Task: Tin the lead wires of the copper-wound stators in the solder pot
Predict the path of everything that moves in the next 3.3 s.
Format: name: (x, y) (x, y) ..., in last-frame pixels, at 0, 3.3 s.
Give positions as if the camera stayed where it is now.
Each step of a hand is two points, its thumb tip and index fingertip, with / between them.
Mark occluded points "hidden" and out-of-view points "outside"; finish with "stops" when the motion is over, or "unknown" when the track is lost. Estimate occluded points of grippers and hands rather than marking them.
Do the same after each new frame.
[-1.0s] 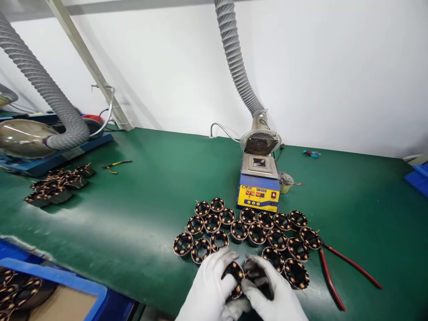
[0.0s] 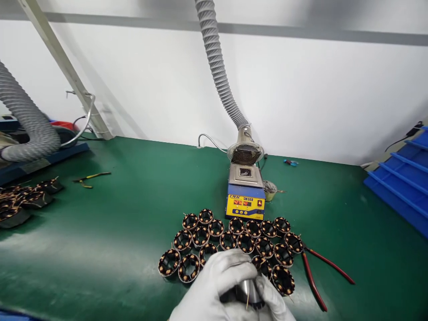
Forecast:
left hand: (255, 319)/(259, 274) (244, 262)/(237, 257)
right hand: (250, 288)/(241, 271) (239, 288)/(259, 270)

